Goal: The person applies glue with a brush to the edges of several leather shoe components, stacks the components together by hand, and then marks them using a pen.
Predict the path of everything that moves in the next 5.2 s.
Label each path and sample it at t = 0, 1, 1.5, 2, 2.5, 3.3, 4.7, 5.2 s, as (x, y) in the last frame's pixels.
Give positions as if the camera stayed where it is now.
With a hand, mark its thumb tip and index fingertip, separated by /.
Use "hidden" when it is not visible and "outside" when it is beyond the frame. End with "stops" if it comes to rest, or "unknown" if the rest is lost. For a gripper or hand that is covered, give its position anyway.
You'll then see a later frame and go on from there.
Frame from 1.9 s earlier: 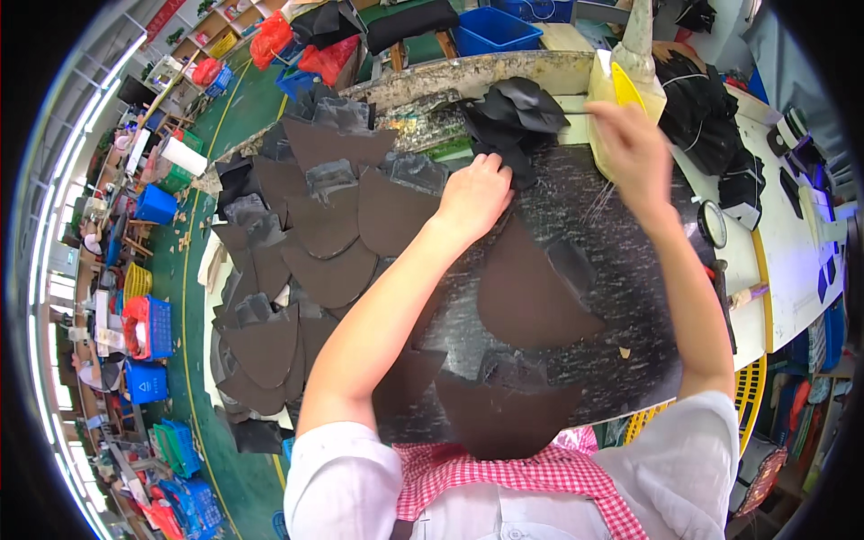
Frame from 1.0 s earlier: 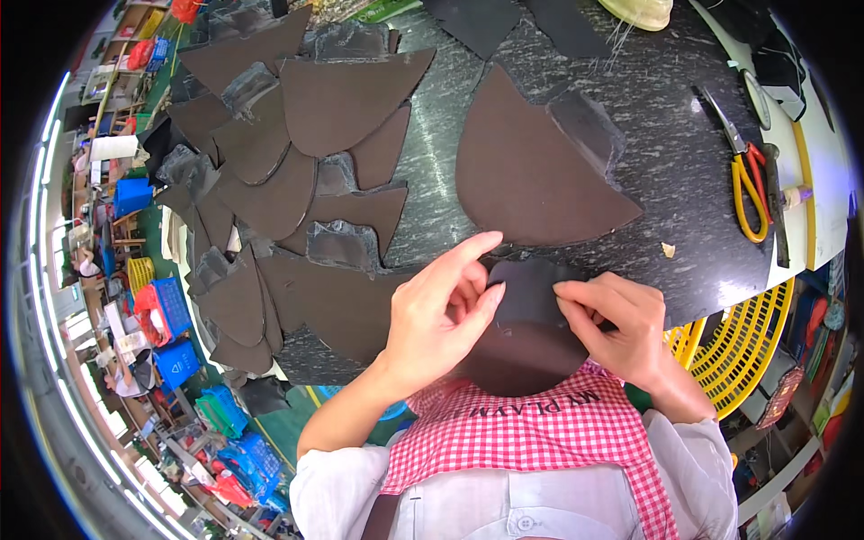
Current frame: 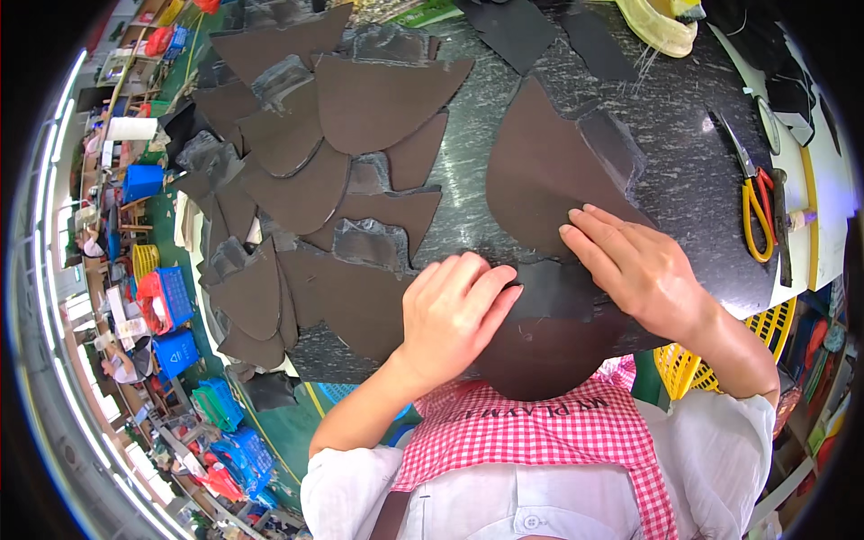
brown leather shoe piece: (553, 175) (514, 310) (514, 310) (514, 310) (514, 310) (514, 310) (514, 310) hidden
brown leather shoe piece: (358, 297) (358, 297) (358, 297) (358, 297) (358, 297) (358, 297) (509, 313) (517, 335)
small black patch: hidden hidden hidden (460, 22) (541, 112) (505, 250) (507, 209) (507, 209)
small black patch: hidden hidden hidden hidden hidden (588, 40) (598, 172) (523, 269)
left hand: (508, 290)/(509, 273) (490, 52)/(502, 39) outside outside (416, 19)/outside (481, 263)/(464, 204) (518, 404)/(526, 342) (490, 272)/(472, 205)
right hand: (607, 267)/(583, 224) outside outside (482, 13)/(477, 3) (603, 123)/(573, 91) (569, 272)/(541, 252) (649, 177)/(631, 151) (559, 269)/(560, 230)

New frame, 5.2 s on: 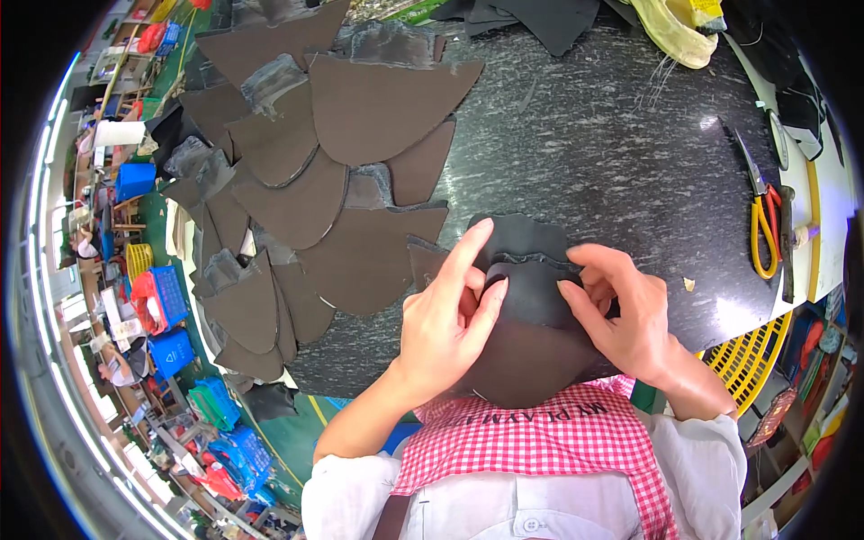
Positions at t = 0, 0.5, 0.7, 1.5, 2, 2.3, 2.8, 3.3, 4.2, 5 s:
brown leather shoe piece: (371, 256) (371, 256) (371, 256) (518, 354) (510, 370) (510, 370) (510, 370) (510, 370) hidden hidden
brown leather shoe piece: (385, 105) (385, 105) (385, 105) (385, 105) (385, 105) (385, 105) (385, 105) (387, 97) (510, 350) (510, 350)
small black patch: (533, 293) (541, 288) (536, 283) (518, 253) (518, 253) (518, 253) (518, 253) (518, 253) hidden hidden
small black patch: (556, 22) (556, 22) (556, 22) (552, 21) (527, 385) (516, 306) (516, 300) (510, 304) hidden hidden
small black patch: hidden hidden hidden hidden hidden hidden hidden hidden (520, 117) (513, 334)
left hand: (498, 290)/(482, 224) (506, 282)/(502, 218) (501, 274)/(508, 228) (518, 418)/(534, 385) (503, 377)/(512, 357) (485, 316)/(475, 258) (486, 309)/(477, 239) (382, 156)/(383, 103) (496, 143)/(509, 125) (483, 321)/(472, 258)
right hand: (568, 290)/(572, 252) (596, 267)/(592, 248) (579, 328)/(561, 297) (567, 63)/(571, 43) (560, 391)/(561, 318) (555, 302)/(557, 288) (554, 301)/(553, 295) (552, 109)/(538, 72) (555, 125)/(551, 101) (548, 308)/(529, 281)

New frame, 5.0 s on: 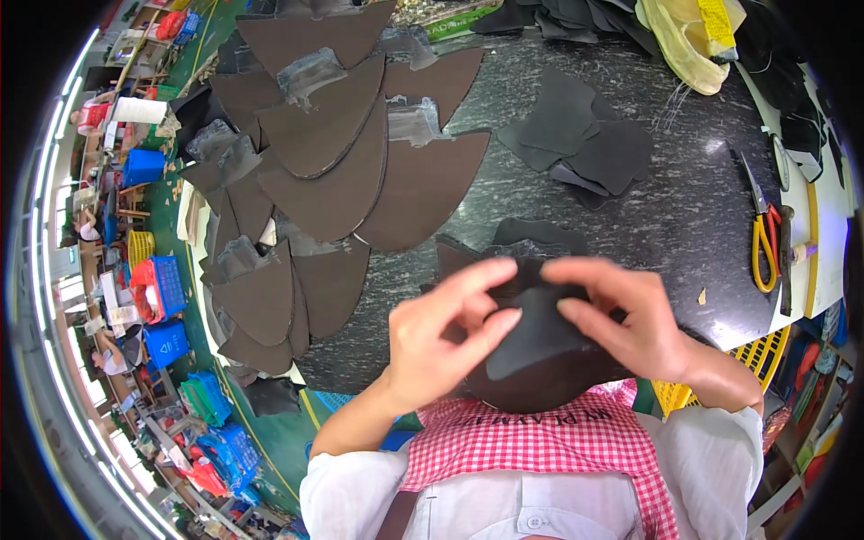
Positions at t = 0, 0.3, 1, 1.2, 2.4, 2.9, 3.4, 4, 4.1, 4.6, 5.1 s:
brown leather shoe piece: (321, 124) (321, 124) (321, 124) (323, 113) (515, 355) (515, 355) hidden hidden hidden hidden hidden
brown leather shoe piece: (331, 200) (331, 200) (331, 200) (331, 200) (331, 200) (331, 200) (390, 298) (516, 385) stops
small black patch: (537, 331) (530, 277) (527, 262) (527, 262) (527, 262) (527, 262) hidden hidden hidden hidden hidden
small black patch: (560, 112) (560, 112) (560, 112) (561, 97) (509, 295) (516, 294) hidden hidden hidden hidden hidden
small black patch: hidden hidden hidden hidden (551, 132) (551, 132) (619, 114) (508, 353) (504, 341) (507, 309) (503, 305)
small black patch: (614, 155) (614, 155) (614, 155) (614, 155) (614, 155) (614, 155) (614, 155) (614, 155) (614, 155) (614, 155) (585, 140)
left hand: (505, 320)/(500, 257) (493, 273)/(496, 214) (448, 226)/(439, 170) (332, 154)/(328, 111) (481, 316)/(466, 254) (386, 249)/(366, 198) (454, 393)/(451, 359) (481, 343)/(472, 302) (472, 338)/(459, 298) (471, 309)/(456, 265) (401, 249)/(393, 202)
right hand: (568, 309)/(551, 283) (561, 280)/(563, 268) (585, 213)/(583, 192) (571, 163)/(564, 129) (549, 300)/(544, 287) (582, 248)/(575, 219) (658, 137)/(644, 116) (542, 344)/(533, 332) (540, 323)/(532, 309) (536, 296)/(529, 284) (604, 192)/(605, 165)

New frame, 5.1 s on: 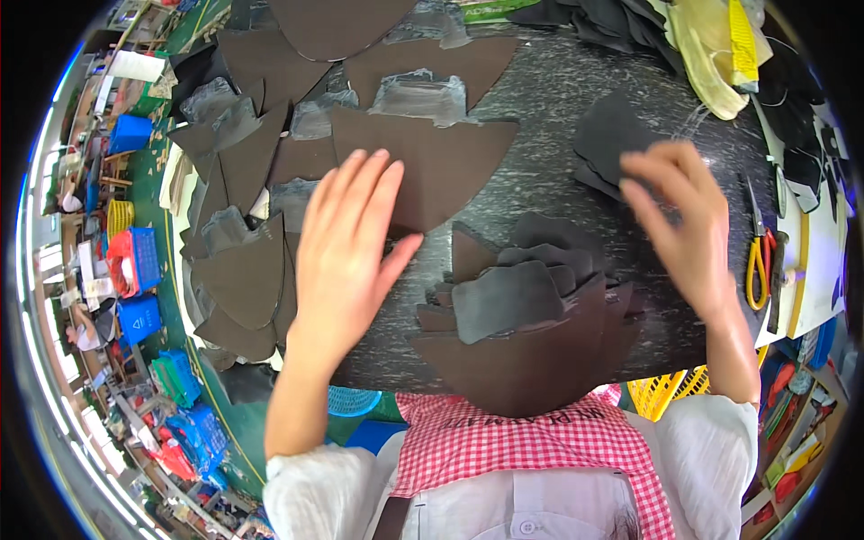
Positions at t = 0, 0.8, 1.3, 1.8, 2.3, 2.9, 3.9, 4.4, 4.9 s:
brown leather shoe piece: (425, 162) (524, 365) (524, 365) (524, 365) (524, 365) hidden hidden hidden hidden
brown leather shoe piece: (432, 65) (432, 65) (432, 65) (432, 65) outside (534, 388) (534, 388) (534, 388) hidden
brown leather shoe piece: (337, 24) (337, 24) (337, 24) (337, 24) (337, 24) (337, 24) (337, 24) outside (546, 357)
small black patch: (614, 142) (558, 397) (524, 291) (522, 282) (529, 291) hidden hidden hidden hidden
small black patch: hidden (627, 146) (627, 146) (627, 146) (622, 142) (536, 362) (527, 288) (502, 286) hidden
small black patch: hidden hidden hidden hidden hidden (629, 137) (629, 137) (606, 129) (637, 236)
left hand: (400, 233)/(399, 182) (536, 393)/(539, 337) (489, 296)/(481, 233) (490, 285)/(490, 222) (432, 88)/(465, 49) (512, 361)/(520, 305) (450, 241)/(457, 181) (326, 59)/(325, 21) (558, 397)/(566, 328)
right hand: (621, 196)/(627, 169) (577, 393)/(583, 359) (562, 290)/(564, 280) (559, 290)/(561, 280) (649, 186)/(647, 164) (592, 374)/(572, 367) (584, 262)/(586, 239) (612, 169)/(615, 139) (653, 223)/(669, 189)

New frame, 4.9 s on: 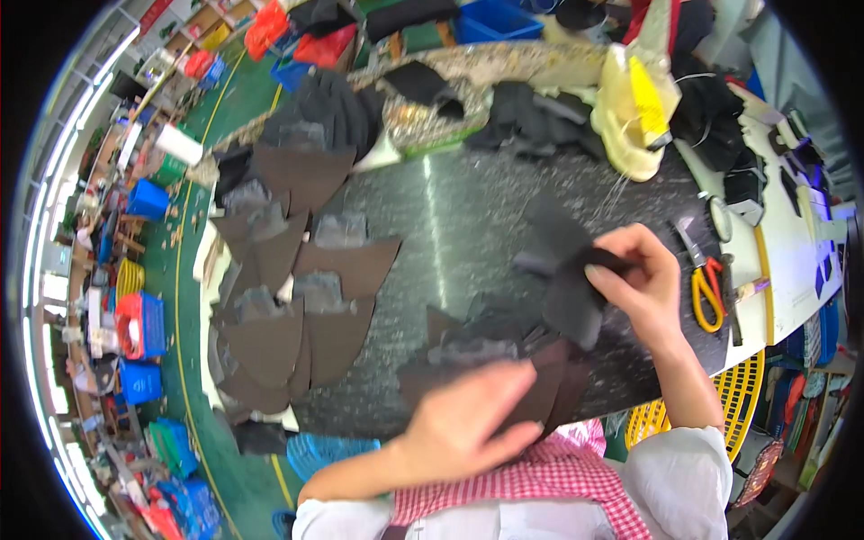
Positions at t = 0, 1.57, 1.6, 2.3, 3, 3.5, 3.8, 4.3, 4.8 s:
brown leather shoe piece: (506, 385) (488, 412) (488, 412) hidden hidden hidden hidden hidden hidden
brown leather shoe piece: (263, 344) (263, 336) (270, 336) (501, 410) (492, 416) (492, 416) (492, 416) (492, 416) hidden
brown leather shoe piece: (337, 337) (337, 337) (337, 337) (337, 337) (337, 337) (337, 337) (337, 337) (285, 323) (511, 454)
small black patch: (574, 290) (489, 356) (489, 356) hidden hidden hidden hidden hidden hidden
small black patch: hidden (550, 247) (550, 247) (583, 245) (509, 372) (513, 364) (505, 355) (505, 355) hidden
small black patch: hidden hidden hidden (551, 242) (551, 242) (551, 242) (539, 254) (603, 198) (510, 409)
left hand: (528, 427)/(523, 366) (290, 356)/(250, 324) (297, 362)/(257, 331) (507, 445)/(511, 391) (474, 385)/(477, 342) (470, 377)/(489, 346) (411, 366)/(394, 340) (288, 360)/(280, 341) (490, 420)/(491, 363)
right hand: (584, 278)/(594, 249) (570, 244)/(545, 223) (567, 232)/(537, 212) (599, 238)/(579, 216) (536, 369)/(538, 335) (534, 368)/(538, 340) (557, 265)/(555, 240) (635, 215)/(622, 200) (549, 427)/(534, 400)

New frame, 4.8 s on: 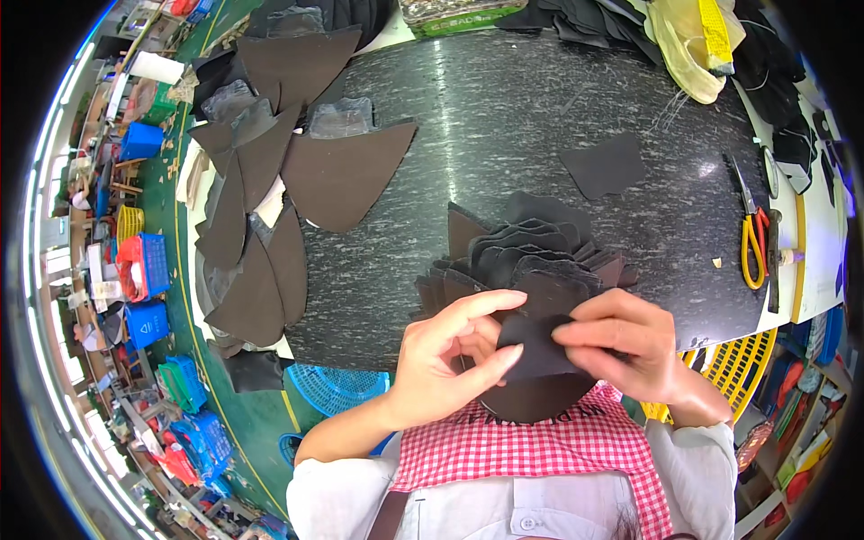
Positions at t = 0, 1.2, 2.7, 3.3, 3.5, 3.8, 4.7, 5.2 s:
brown leather shoe piece: (344, 173) (306, 152) (534, 356) (534, 356) hidden hidden hidden hidden
brown leather shoe piece: (263, 155) (263, 155) (263, 155) (424, 268) (508, 322) (528, 366) stops
small black patch: (537, 346) (542, 280) hidden hidden hidden hidden hidden hidden
small black patch: (603, 166) (636, 139) (554, 286) hidden hidden hidden hidden hidden
small black patch: hidden hidden hidden hidden hidden (511, 150) (574, 336) (540, 289)
bunch of black patches: (574, 16) (574, 16) (574, 16) (562, 9) (559, 8) (523, 97) stops
left hand: (510, 355)/(514, 285) (308, 240)/(309, 186) (457, 233)/(444, 179) (409, 349)/(418, 311) (541, 399)/(550, 356) (494, 137)/(504, 115) (499, 343)/(533, 306) (495, 289)/(513, 223)
right hand: (578, 368)/(564, 334) (670, 173)/(652, 152) (580, 312)/(588, 250) (594, 54)/(591, 37) (574, 68)/(576, 59) (539, 159)/(523, 134) (577, 381)/(548, 289) (572, 290)/(593, 259)

